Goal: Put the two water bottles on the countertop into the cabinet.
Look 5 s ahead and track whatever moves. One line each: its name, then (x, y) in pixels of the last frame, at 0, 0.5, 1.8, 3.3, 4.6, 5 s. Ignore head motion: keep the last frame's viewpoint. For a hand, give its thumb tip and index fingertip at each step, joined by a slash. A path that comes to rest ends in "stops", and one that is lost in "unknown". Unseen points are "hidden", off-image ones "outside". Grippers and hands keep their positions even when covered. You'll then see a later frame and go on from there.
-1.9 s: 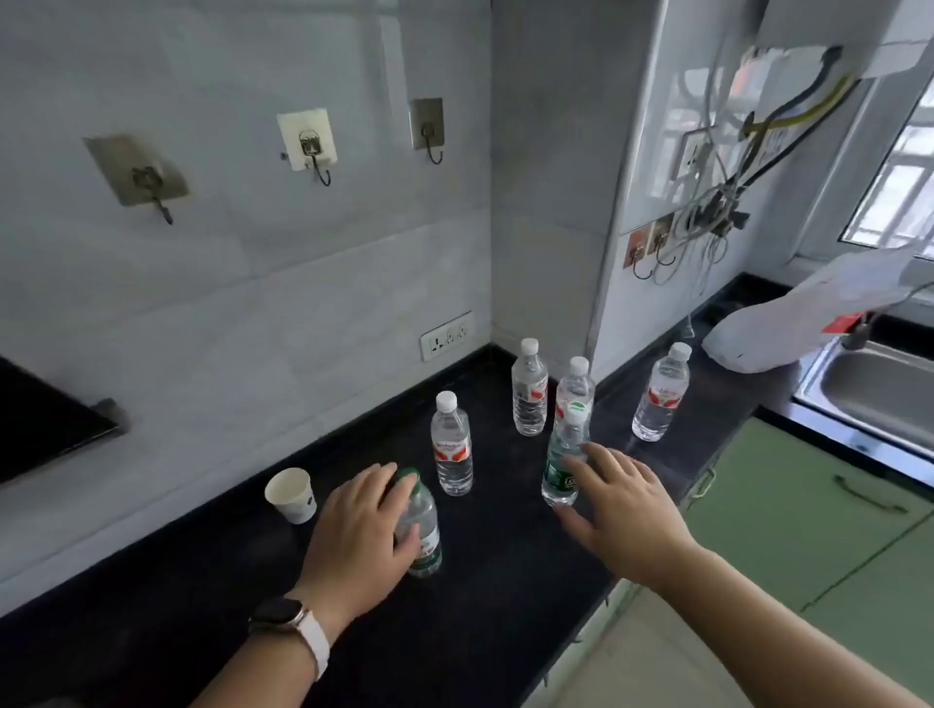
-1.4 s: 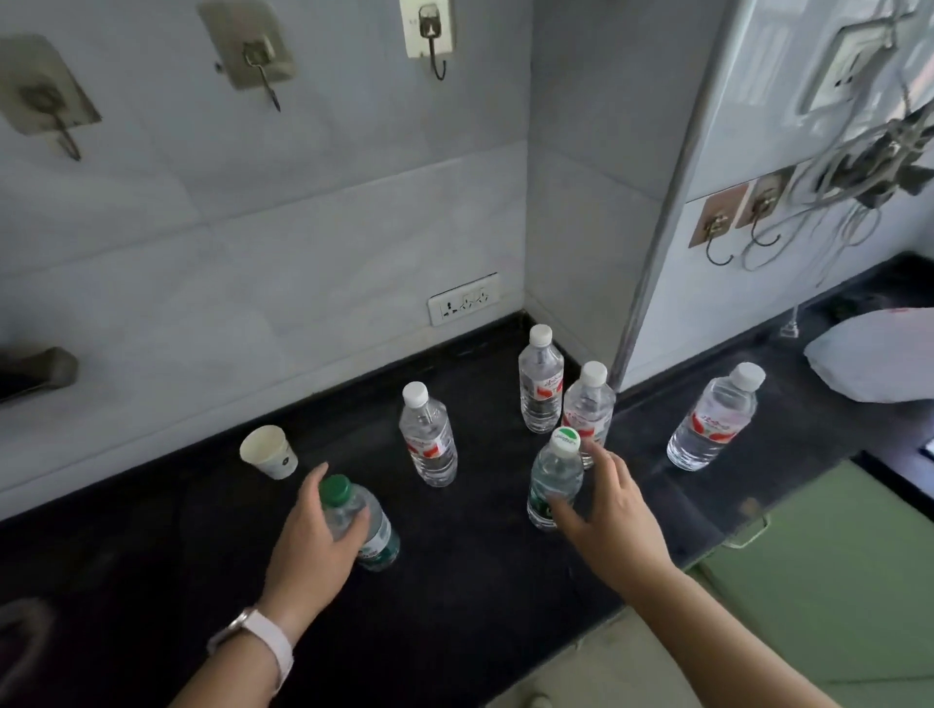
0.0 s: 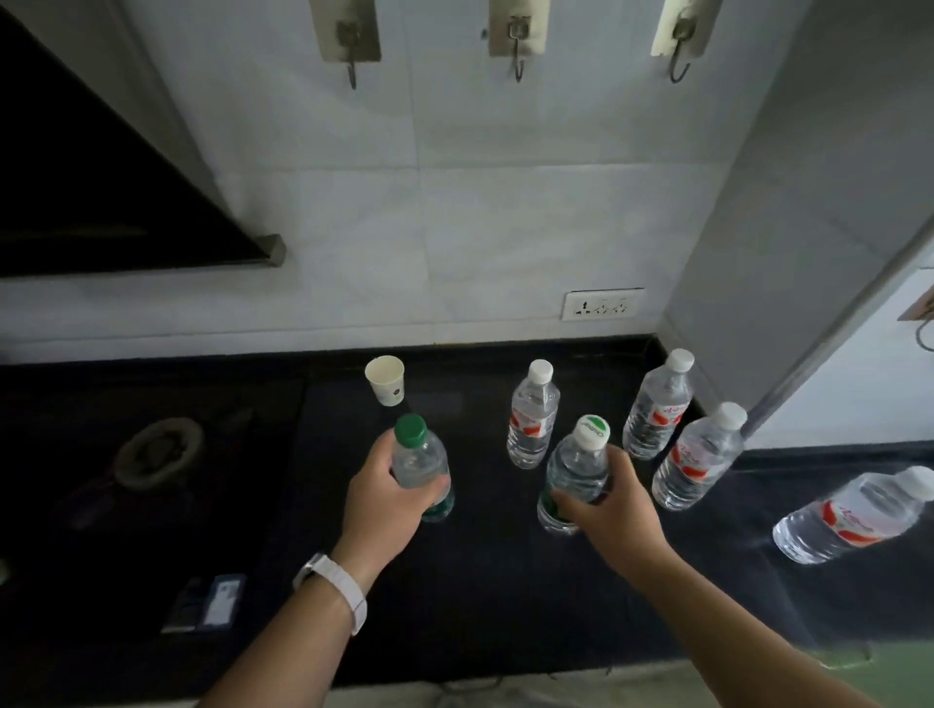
green-capped water bottle with white and green label: (423, 469) (331, 641) hidden hidden outside outside
white-capped water bottle with dark green label: (575, 476) (491, 536) hidden hidden outside outside
left hand: (446, 481)/(423, 440) (373, 642)/(319, 613) unknown
right hand: (552, 501)/(585, 454) (484, 575)/(492, 509) unknown

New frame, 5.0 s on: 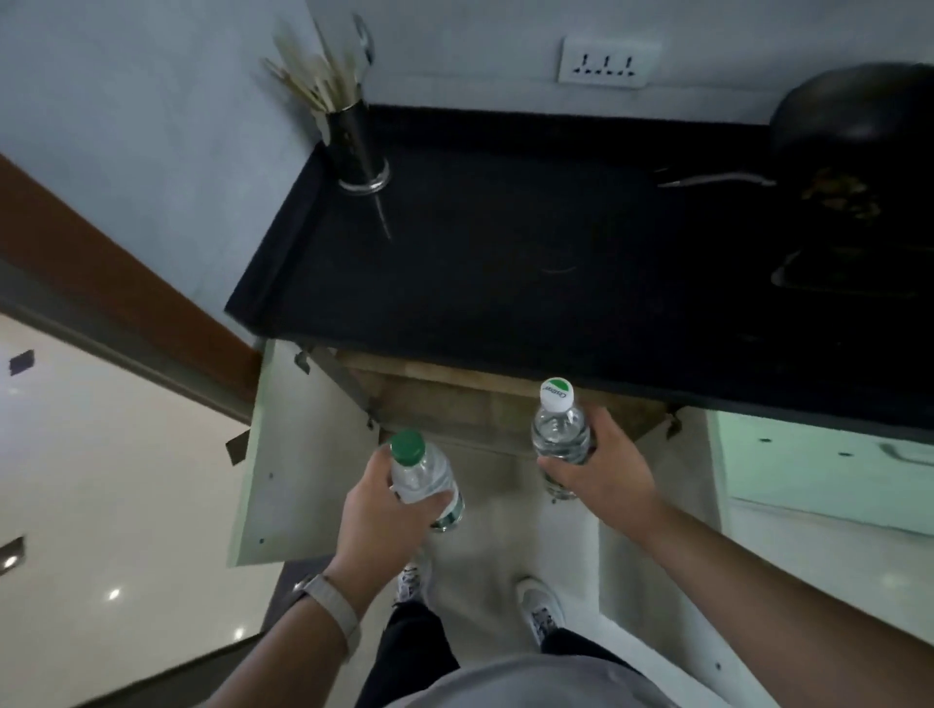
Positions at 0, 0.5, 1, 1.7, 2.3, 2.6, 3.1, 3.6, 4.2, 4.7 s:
green-capped water bottle with white and green label: (426, 482) (362, 427) (423, 436) (473, 426) (478, 371) (474, 358) (480, 352) (472, 330) (477, 307) (474, 327)
white-capped water bottle with dark green label: (560, 439) (481, 434) (500, 440) (523, 438) (525, 382) (519, 371) (527, 365) (515, 341) (515, 309) (507, 326)
left hand: (447, 497)/(424, 463) (397, 454)/(386, 412) (448, 455)/(437, 427) (486, 431)/(480, 404) (492, 371)/(484, 344) (489, 354)/(479, 328) (489, 382)/(478, 360) (482, 354)/(467, 332) (489, 329)/(473, 309) (483, 383)/(481, 358)
right hand: (540, 462)/(565, 430) (479, 456)/(512, 426) (494, 455)/(520, 429) (518, 440)/(542, 424) (518, 376)/(545, 361) (512, 366)/(538, 352) (512, 381)/(537, 364) (504, 355)/(528, 336) (503, 326)/(527, 308) (516, 374)/(532, 356)

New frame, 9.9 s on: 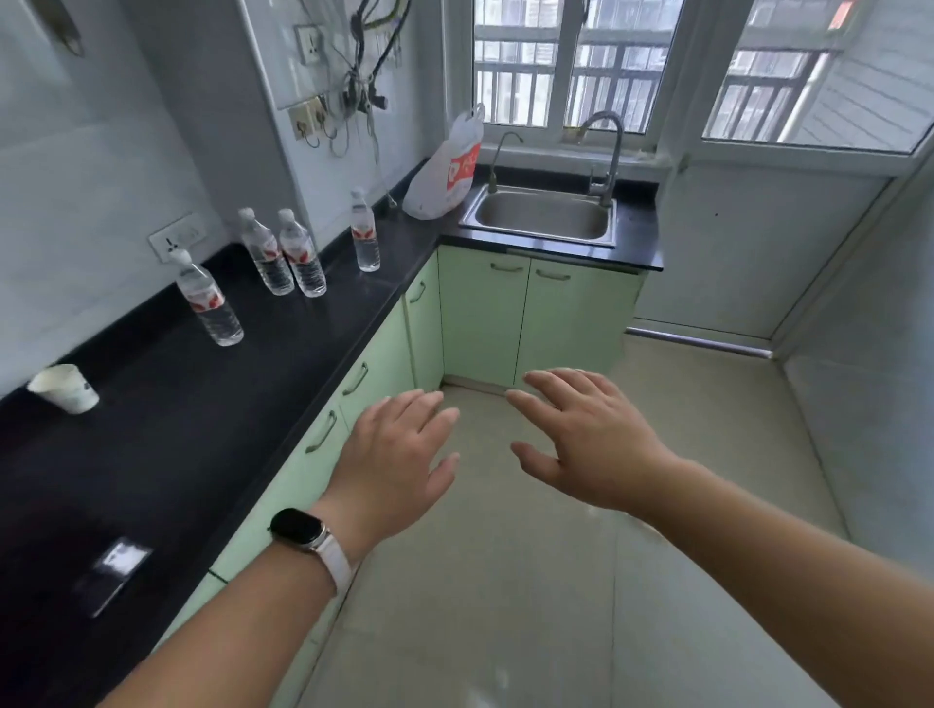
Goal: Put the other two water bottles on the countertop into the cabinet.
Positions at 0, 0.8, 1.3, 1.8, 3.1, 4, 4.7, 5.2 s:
white-capped water bottle with red and white label: (301, 255) (301, 255) (301, 255) (301, 255) (306, 251) (318, 274) (390, 452) (392, 615)
white-capped water bottle with red and white label: (365, 232) (365, 232) (365, 232) (365, 232) (362, 228) (330, 232) (356, 363) (311, 521)
left hand: (448, 455)/(441, 419) (428, 273)/(414, 260) (404, 246)/(387, 236) (334, 238)/(320, 241) (321, 233)/(299, 234) (336, 249)/(309, 251) (403, 402)/(376, 439) (388, 555)/(377, 620)
right hand: (519, 446)/(522, 402) (479, 251)/(470, 235) (443, 227)/(434, 220) (393, 215)/(390, 206) (364, 228)/(361, 217) (337, 226)/(331, 224) (380, 360)/(362, 344) (345, 506)/(313, 508)

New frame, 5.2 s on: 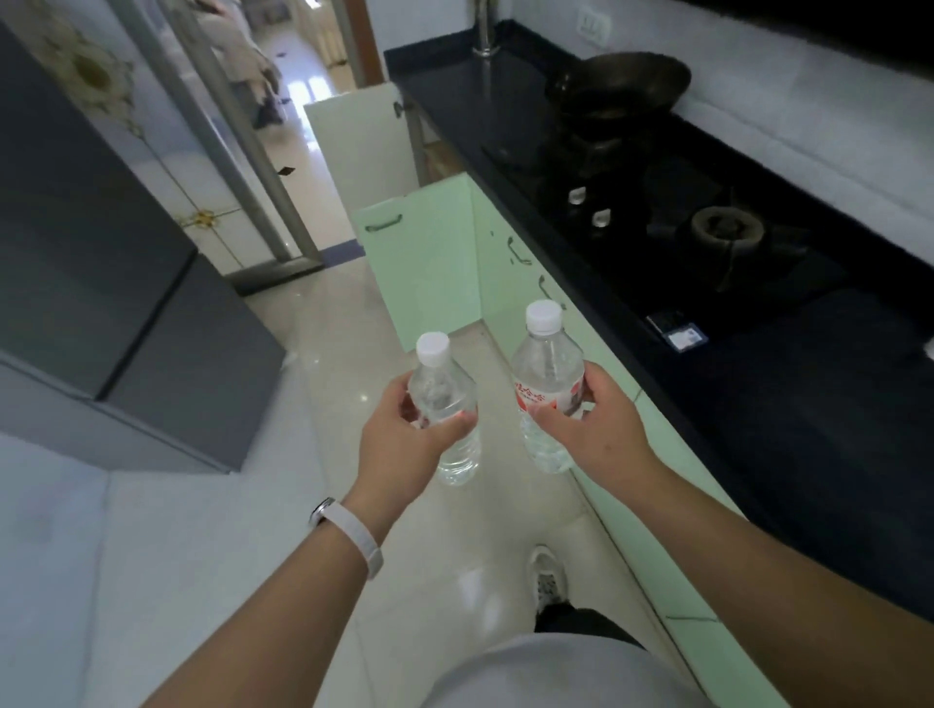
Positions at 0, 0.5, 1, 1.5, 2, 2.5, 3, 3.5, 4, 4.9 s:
white-capped water bottle with red and white label: (445, 409) (396, 322) (254, 307) (163, 255) (169, 200) (209, 141) (238, 114) (280, 92) (321, 77) (377, 79)
white-capped water bottle with red and white label: (549, 388) (482, 272) (334, 243) (225, 187) (230, 153) (260, 102) (276, 78) (304, 62) (355, 57) (390, 69)
left hand: (471, 420)/(438, 382) (422, 321)/(387, 297) (271, 298)/(244, 284) (169, 247)/(148, 235) (178, 195)/(159, 181) (216, 136)/(198, 122) (241, 108)/(233, 95) (277, 86)/(279, 77) (320, 73)/(323, 62) (370, 75)/(380, 67)
right hand: (529, 407)/(549, 386) (468, 285)/(485, 272) (320, 255)/(338, 243) (215, 198)/(226, 181) (218, 161)/(230, 147) (247, 104)/(262, 98) (266, 83)/(276, 74) (296, 70)/(305, 57) (347, 63)/(354, 53) (384, 67)/(392, 69)

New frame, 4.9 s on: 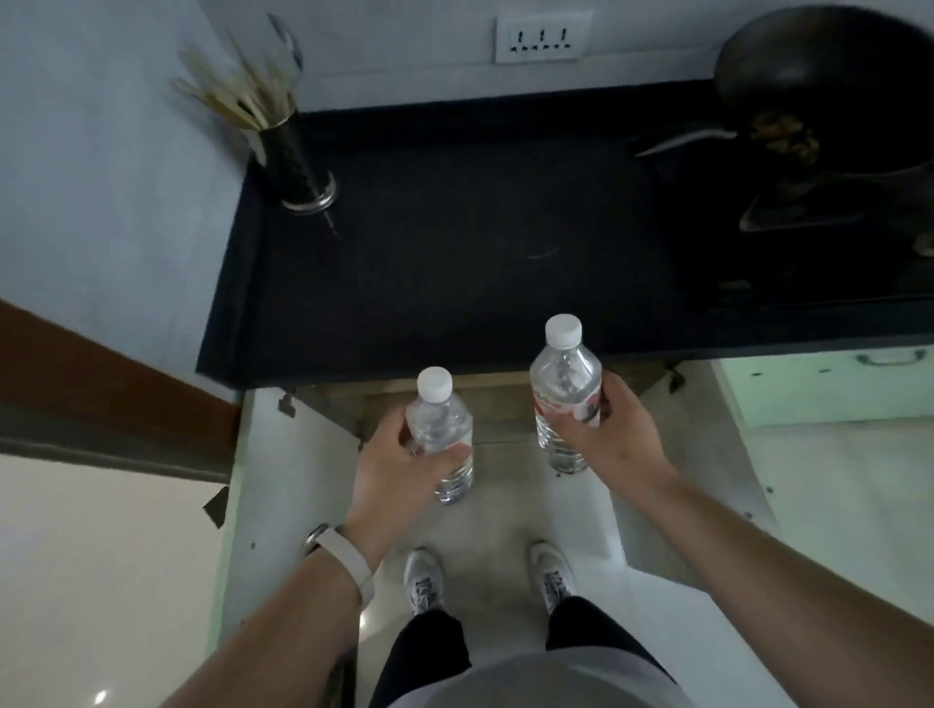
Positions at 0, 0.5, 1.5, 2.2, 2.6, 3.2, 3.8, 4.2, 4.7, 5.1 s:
white-capped water bottle with red and white label: (442, 436) (442, 442) (485, 426) (470, 369) (464, 364) (458, 351) (433, 334) (437, 341) (437, 341) hidden
white-capped water bottle with red and white label: (566, 396) (545, 424) (526, 426) (519, 372) (518, 365) (519, 349) (518, 330) (519, 337) (519, 337) hidden
left hand: (466, 451)/(437, 413) (464, 464)/(448, 425) (494, 416)/(484, 397) (483, 350)/(465, 329) (477, 355)/(455, 335) (471, 360)/(449, 340) (446, 340)/(421, 319) (442, 354)/(423, 332) (484, 401)/(482, 377) (526, 440)/(526, 415)
right hand: (543, 408)/(570, 389) (536, 440)/(562, 434) (525, 419)/(538, 402) (518, 352)/(534, 334) (515, 355)/(533, 336) (512, 356)/(530, 334) (509, 337)/(528, 312) (520, 343)/(543, 318) (528, 393)/(535, 369) (570, 441)/(578, 418)

